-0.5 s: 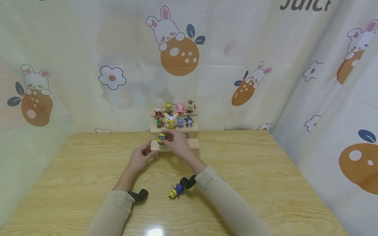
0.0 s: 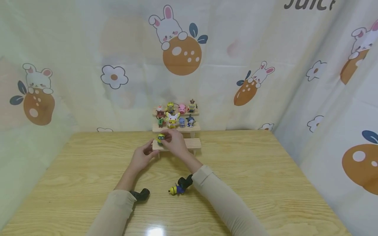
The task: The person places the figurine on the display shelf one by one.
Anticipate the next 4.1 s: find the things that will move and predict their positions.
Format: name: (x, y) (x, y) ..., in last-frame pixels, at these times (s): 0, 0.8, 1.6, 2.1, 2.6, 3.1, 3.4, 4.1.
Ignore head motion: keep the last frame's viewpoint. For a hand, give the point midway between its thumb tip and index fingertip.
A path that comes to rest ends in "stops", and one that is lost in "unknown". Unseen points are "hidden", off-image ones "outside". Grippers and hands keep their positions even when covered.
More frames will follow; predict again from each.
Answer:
yellow figurine in a purple-blue outfit: (177, 190) (177, 190) (177, 190) (177, 190) (177, 190) (177, 190) (175, 187) (180, 169)
right hand: (168, 136) (169, 137) (169, 136) (169, 135) (177, 143) (179, 180) (181, 186) (185, 165)

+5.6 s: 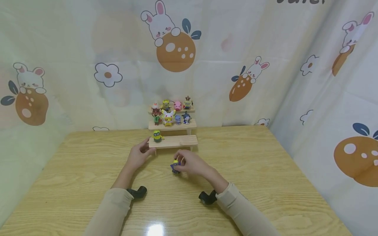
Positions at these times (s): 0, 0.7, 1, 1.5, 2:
yellow figurine in a purple-blue outfit: (176, 167) (178, 160) (174, 146) (171, 135) (170, 135)
right hand: (181, 163) (183, 154) (180, 141) (178, 129) (177, 129)

